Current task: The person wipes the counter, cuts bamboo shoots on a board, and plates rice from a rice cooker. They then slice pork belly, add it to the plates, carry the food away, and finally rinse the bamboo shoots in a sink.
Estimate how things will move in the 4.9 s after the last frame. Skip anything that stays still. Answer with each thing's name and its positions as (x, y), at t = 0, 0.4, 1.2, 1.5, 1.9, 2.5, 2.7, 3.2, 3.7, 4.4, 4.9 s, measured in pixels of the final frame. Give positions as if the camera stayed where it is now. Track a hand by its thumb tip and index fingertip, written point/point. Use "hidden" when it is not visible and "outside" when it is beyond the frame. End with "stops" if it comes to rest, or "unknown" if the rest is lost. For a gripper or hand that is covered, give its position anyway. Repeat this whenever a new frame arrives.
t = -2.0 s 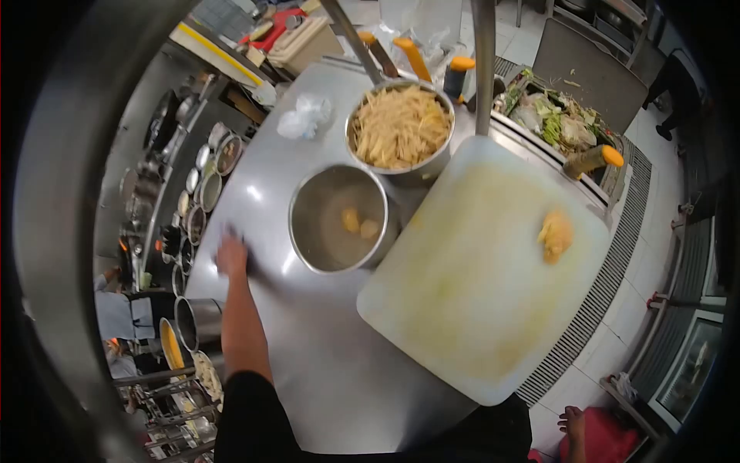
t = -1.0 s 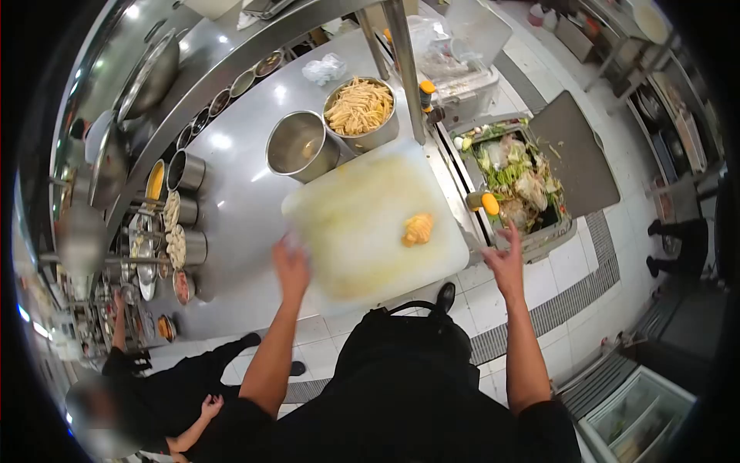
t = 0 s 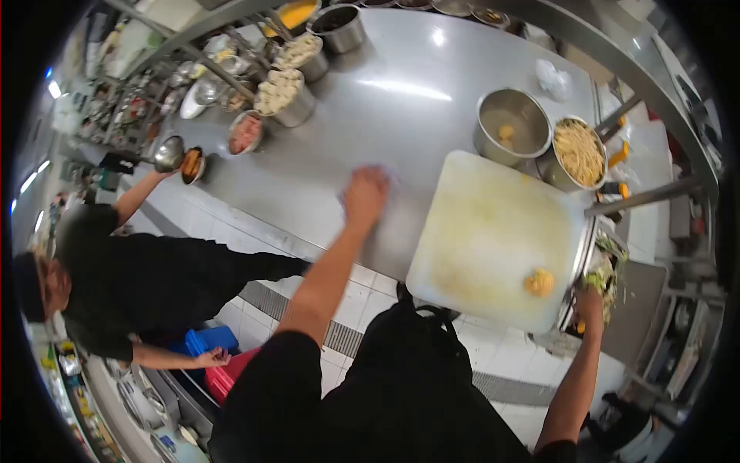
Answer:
purple cleaning cloth: (370, 190) (391, 241) (612, 303) (514, 181) (275, 140) stops
yellow-handled chef's knife: (577, 296) (587, 307) (622, 279) (578, 372) (580, 324) (570, 318) (576, 322) (567, 319) (563, 296) (551, 270) (555, 289)
left hand: (382, 180)/(378, 173) (406, 221)/(396, 217) (627, 286)/(618, 282) (530, 162)/(512, 167) (280, 135)/(278, 143) (356, 134)/(359, 129) (479, 259)/(481, 238) (548, 293)/(558, 267) (549, 295)/(557, 272) (545, 283)/(550, 278) (544, 283)/(548, 279)
right hand: (577, 289)/(584, 288) (573, 335)/(576, 336) (600, 341)/(612, 334) (575, 379)/(580, 373) (571, 358)/(575, 348) (558, 348)/(563, 340) (565, 350)/(568, 341) (563, 355)/(570, 346) (566, 329)/(573, 317) (564, 310)/(570, 306) (563, 322)/(569, 317)

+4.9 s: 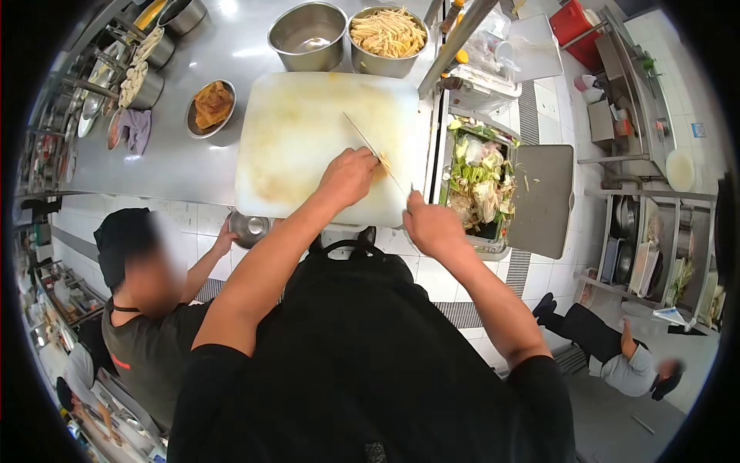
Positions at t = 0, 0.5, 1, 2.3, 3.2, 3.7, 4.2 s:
yellow-handled chef's knife: (387, 170) (383, 159) (384, 168) (378, 166) (369, 155) (374, 170) (361, 142)
right hand: (405, 203)/(415, 197) (399, 193)/(409, 187) (408, 205)/(418, 200) (393, 197)/(403, 191) (392, 199)/(401, 194) (391, 199)/(400, 193) (382, 181)/(394, 176)

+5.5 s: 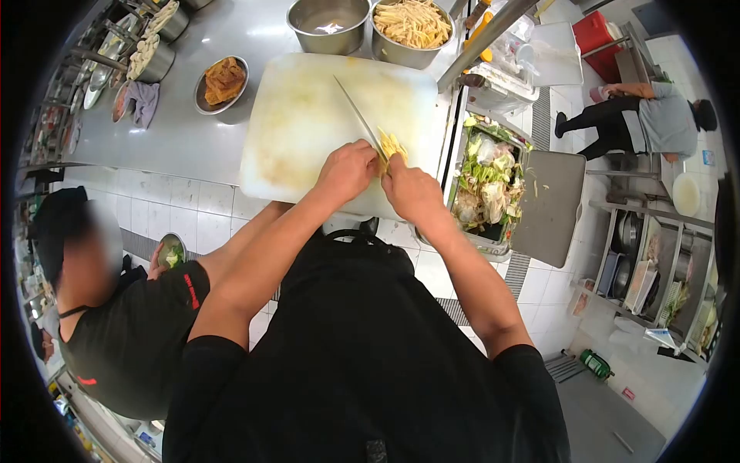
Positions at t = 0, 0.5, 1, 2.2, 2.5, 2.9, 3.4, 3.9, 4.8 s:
yellow-handled chef's knife: (372, 137) (372, 140) (374, 147) (373, 153) (373, 153) (362, 136) (365, 143) (364, 148) (356, 133)
left hand: (372, 162)/(373, 158) (372, 163)/(376, 156) (370, 165)/(374, 158) (365, 161)/(368, 156) (364, 161)/(367, 156) (363, 161)/(366, 157) (362, 164)/(366, 159) (361, 161)/(362, 157) (356, 160)/(358, 157)
right hand: (391, 179)/(402, 175) (395, 188)/(403, 184) (391, 192)/(401, 188) (387, 191)/(399, 186) (387, 193)/(399, 190) (381, 182)/(393, 178) (380, 190)/(393, 187) (378, 192)/(389, 189) (367, 178)/(379, 173)

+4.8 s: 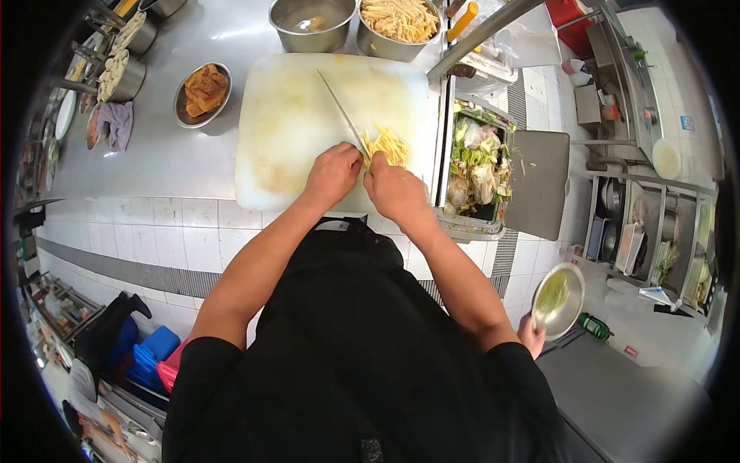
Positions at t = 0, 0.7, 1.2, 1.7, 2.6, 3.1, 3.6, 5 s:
yellow-handled chef's knife: (356, 133) (352, 137) (355, 127) (447, 198) (392, 199) (388, 91) (441, 54) (404, 148)
bamboo shoot piece: (384, 149) (384, 149) (388, 145) (392, 155) (393, 154) (390, 29) (427, 12) hidden
left hand: (357, 160)/(358, 157) (353, 164)/(356, 161) (369, 173)/(371, 153) (386, 148)/(386, 127) (408, 155)/(396, 130) (398, 31)/(397, 21) outside (269, 337)/(269, 335)
right hand: (372, 177)/(382, 171) (366, 182)/(377, 175) (381, 180)/(394, 162) (450, 248)/(460, 227) (391, 228)/(387, 223) (382, 124)/(387, 123) (454, 70)/(440, 78) (405, 186)/(411, 175)

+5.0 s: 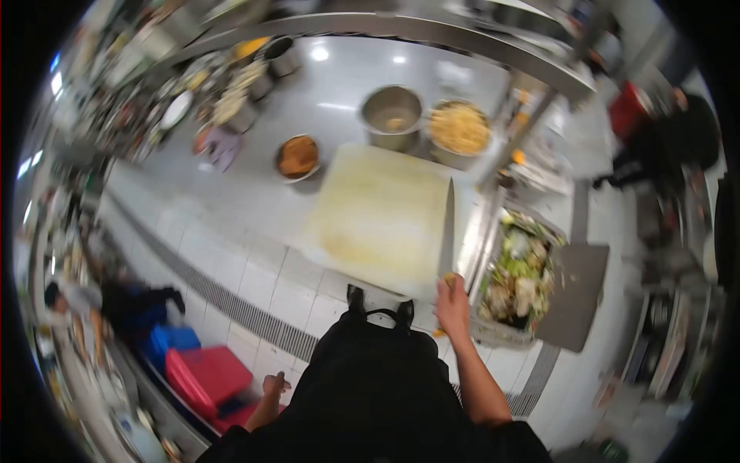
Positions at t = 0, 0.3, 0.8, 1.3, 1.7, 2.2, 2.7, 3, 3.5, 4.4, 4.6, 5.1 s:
yellow-handled chef's knife: (447, 247) (408, 207) (377, 208) stops
white oval plate with rice: hidden hidden hidden hidden hidden (79, 311) (86, 308) (90, 306) (115, 274) (246, 174) (262, 141) (262, 141)
left hand: (284, 373)/(284, 372) (301, 391)/(303, 393) (319, 423)/(316, 421) (234, 384)/(237, 385) (183, 338)/(187, 337) (109, 316)/(110, 314) unknown
right hand: (439, 279)/(448, 271) (428, 239)/(429, 222) (278, 311)/(286, 308) (343, 336)/(347, 337) (258, 296)/(261, 298) (159, 247)/(162, 247) unknown

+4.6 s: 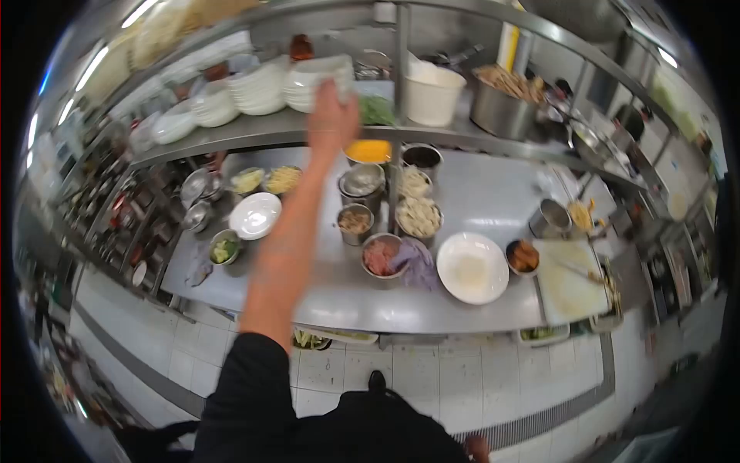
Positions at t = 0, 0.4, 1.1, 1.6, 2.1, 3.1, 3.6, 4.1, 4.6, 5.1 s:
yellow-handled chef's knife: (582, 272) (582, 272) (582, 272) (582, 272) (588, 263) (604, 274) (610, 276) (607, 281) (619, 287) (608, 285)
white square dish: (317, 69) (324, 67) (519, 311) (530, 297) stops
fried pork belly slab: (524, 256) (524, 256) (524, 256) (528, 253) (518, 253) (556, 290) (568, 293) stops
left hand: (356, 99)/(340, 86) (319, 58)/(305, 67) (523, 333)/(518, 330) (541, 272)/(543, 251) (534, 256)/(535, 238) (573, 274)/(563, 273) (580, 289)/(571, 284) stops
right hand: (461, 438)/(463, 437) (492, 307)/(486, 309) (546, 358)/(539, 360) (593, 328)/(592, 328) (601, 283)/(604, 271) (615, 294)/(611, 285) (614, 294)/(612, 289) (613, 297)/(611, 291) (627, 298)/(625, 294) (612, 293)/(611, 289)

